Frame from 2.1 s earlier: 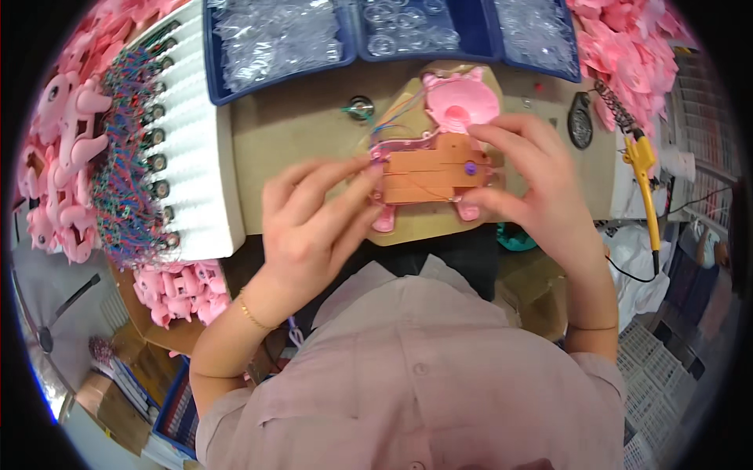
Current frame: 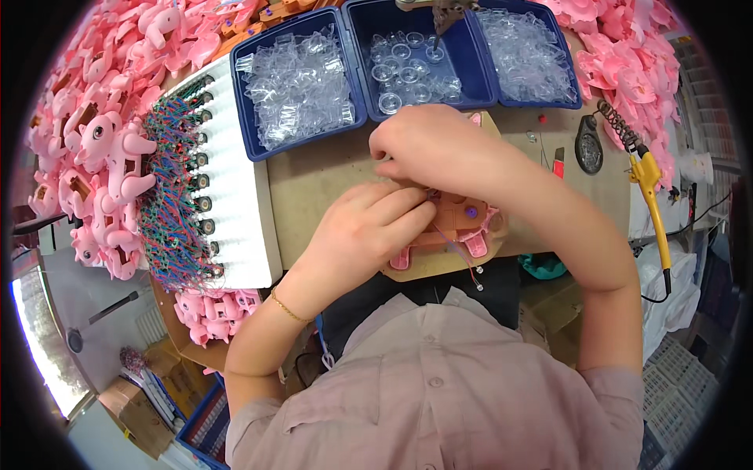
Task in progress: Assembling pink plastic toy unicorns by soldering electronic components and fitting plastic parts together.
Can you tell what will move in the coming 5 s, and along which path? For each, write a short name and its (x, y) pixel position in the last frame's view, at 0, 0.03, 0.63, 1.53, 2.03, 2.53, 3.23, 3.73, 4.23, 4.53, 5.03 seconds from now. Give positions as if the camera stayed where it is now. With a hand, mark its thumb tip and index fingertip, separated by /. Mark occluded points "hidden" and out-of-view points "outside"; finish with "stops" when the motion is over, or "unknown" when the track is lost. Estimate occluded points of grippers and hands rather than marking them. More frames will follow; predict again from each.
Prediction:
wiring harness with speaker: (433, 194) (431, 191) (437, 181) (432, 181) (429, 214) (450, 204) (439, 212) (431, 210) (422, 213) stops
left hand: (406, 229)/(425, 207) (406, 229)/(424, 207) (407, 197)/(400, 192) (415, 191)/(409, 193) (418, 250)/(427, 225) (450, 236)/(464, 210) (431, 249)/(437, 233) (435, 254)/(457, 234) (433, 258)/(448, 237) (435, 259)/(448, 239) (438, 263)/(448, 243)
right hand: (393, 165)/(399, 147) (397, 171)/(402, 154) (461, 163)/(458, 149) (502, 188)/(508, 176) (483, 269)/(485, 248) (494, 264)/(490, 255) (507, 232)/(504, 234) (497, 257)/(503, 250) (493, 217)/(490, 205) stops

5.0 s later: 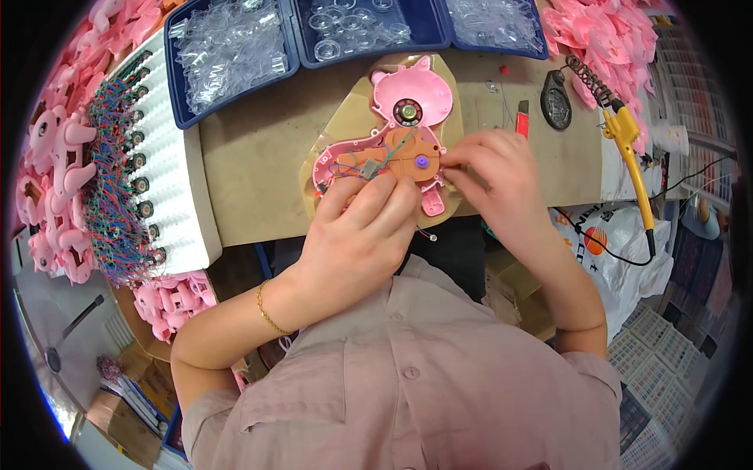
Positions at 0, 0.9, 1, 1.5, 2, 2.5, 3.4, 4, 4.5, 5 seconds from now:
clear plastic dome: hidden hidden hidden hidden hidden (505, 89) (458, 169) (456, 172) (456, 172) hidden
pink unicorn shell half with eye and blue linkage: hidden hidden hidden hidden hidden outside (196, 136) (335, 108) (224, 173) (296, 136)
left hand: (393, 225)/(403, 201) (394, 226)/(410, 195) (391, 224)/(407, 194) (386, 228)/(401, 196) (353, 237)/(376, 188) outside (129, 214)/(158, 162) (262, 214)/(205, 80) (205, 230)/(228, 158) (312, 169)/(308, 146)
right hand: (453, 171)/(455, 159) (464, 207)/(454, 164) (461, 202)/(445, 163) (470, 181)/(454, 158) outside (496, 97)/(503, 83) (460, 188)/(471, 162) (396, 102)/(382, 29) (432, 231)/(417, 215) (415, 202)/(399, 190)

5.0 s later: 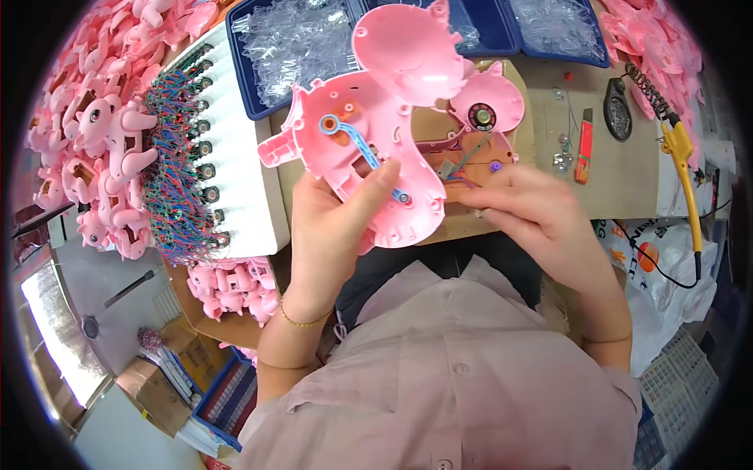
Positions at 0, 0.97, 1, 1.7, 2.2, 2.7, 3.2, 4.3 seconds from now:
pink unicorn shell half with eye and blue linkage: (374, 135) (420, 147) (418, 146) (489, 146) (506, 152) (503, 147) (450, 159) (462, 147)
left hand: (390, 169)/(386, 145) (430, 201)/(413, 167) (430, 200)/(412, 167) (411, 189)/(431, 148) (437, 207)/(443, 173) (461, 229)/(482, 193) (395, 257)/(406, 227) (458, 194)/(444, 113)
right hand: (486, 207)/(473, 195) (452, 192)/(460, 183) (452, 192)/(459, 183) (574, 110)/(556, 82) (494, 168)/(466, 132) (494, 161)/(477, 128) (489, 196)/(435, 137) (479, 192)/(445, 145)

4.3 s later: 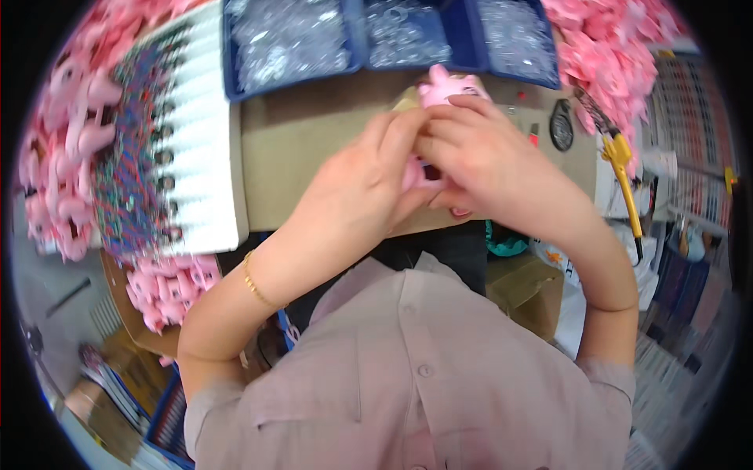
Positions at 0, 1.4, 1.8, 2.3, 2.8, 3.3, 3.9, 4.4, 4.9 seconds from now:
pink unicorn shell half: (441, 159) (435, 155) (445, 151) (439, 158) (456, 168) (464, 177) (483, 151) (464, 160) (461, 250)
pink unicorn shell half with eye and blue linkage: (438, 147) (447, 151) (453, 147) (449, 155) (493, 178) (493, 221) (493, 192) (467, 200) (436, 197)
left hand: (431, 189)/(429, 116) (433, 196)/(434, 152) (438, 196)/(446, 147) (439, 193)/(419, 144) (449, 239)/(432, 194) (439, 234)/(446, 198) (441, 250)/(429, 139) (444, 266)/(384, 126) (365, 160)/(435, 204)
right hand: (446, 188)/(422, 144) (420, 75)/(433, 86) (478, 13)/(459, 44) (439, 82)/(444, 85) (567, 134)/(535, 104) (639, 134)/(517, 143) (617, 180)/(520, 69) (592, 161)/(546, 78) (546, 332)/(480, 156)

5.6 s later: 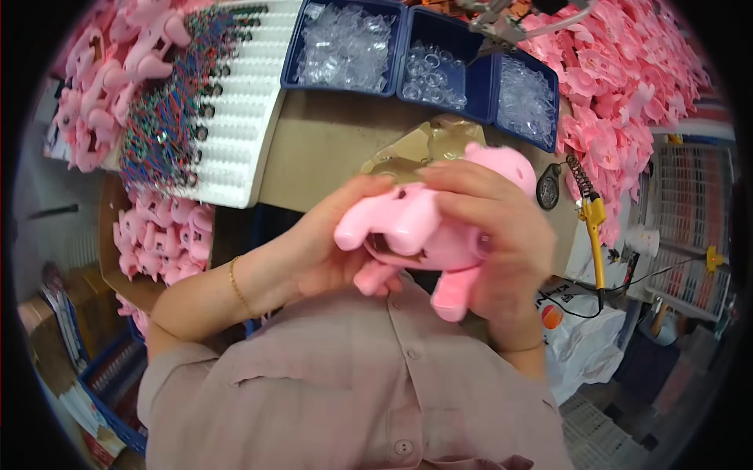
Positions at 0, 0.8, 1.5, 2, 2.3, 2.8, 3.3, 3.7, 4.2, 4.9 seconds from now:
pink unicorn shell half: (433, 256) (262, 240) (178, 254) hidden hidden hidden hidden hidden hidden hidden
pink unicorn shell half with eye and blue linkage: (424, 211) (278, 243) (181, 249) hidden hidden hidden hidden hidden hidden hidden
pink unicorn shell half: hidden hidden hidden hidden hidden (596, 44) (418, 180) (429, 176) stops
orange gearbox module: hidden hidden hidden hidden hidden outside (395, 30) (402, 192) (418, 229) (439, 179)
left hand: (375, 178)/(417, 221) (276, 302)/(253, 232) (170, 262)/(178, 256) (187, 254)/(189, 252) (329, 48)/(321, 51) outside (346, 66)/outside (383, 170)/(422, 204) (405, 222)/(409, 201) (435, 206)/(424, 163)
right hand: (457, 257)/(442, 194) (285, 281)/(277, 225) (341, 244)/(329, 228) (505, 117)/(497, 130) (537, 33)/(540, 40) (606, 46)/(609, 45) (412, 200)/(406, 169) (449, 240)/(461, 165) (461, 261)/(475, 228) (464, 195)/(487, 181)

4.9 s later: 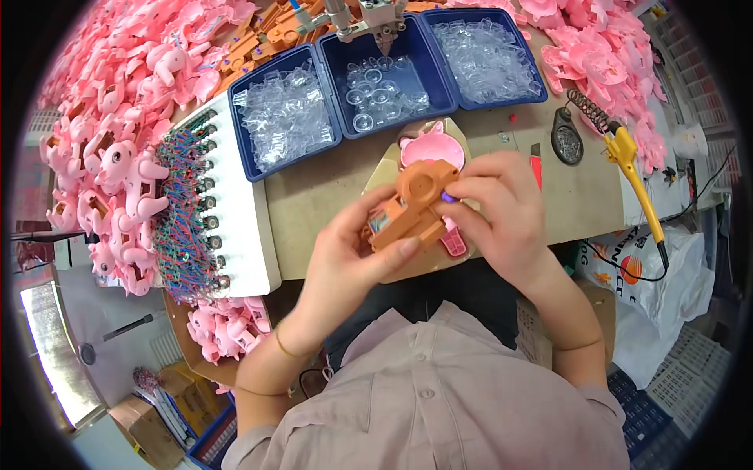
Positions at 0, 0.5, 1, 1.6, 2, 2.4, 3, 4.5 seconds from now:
orange gearbox module: (412, 208) (427, 230) (396, 217) stops
wiring harness with speaker: hidden hidden hidden (191, 135) (166, 149) (196, 183) (227, 216) (227, 216)
wiring harness with speaker and switch: hidden hidden hidden hidden hidden hidden (223, 129) (340, 243)
left hand: (414, 242)/(397, 194) (425, 265)/(417, 218) (252, 208)/(254, 215) (182, 130)/(178, 130) (152, 122)/(154, 117) (152, 170)/(155, 158) (226, 134)/(219, 125) (334, 269)/(326, 233)
right hand: (444, 214)/(462, 188) (468, 227)/(452, 188) (539, 170)/(526, 164) (537, 178)/(526, 182) (504, 203)/(505, 212) (435, 283)/(460, 305) unknown

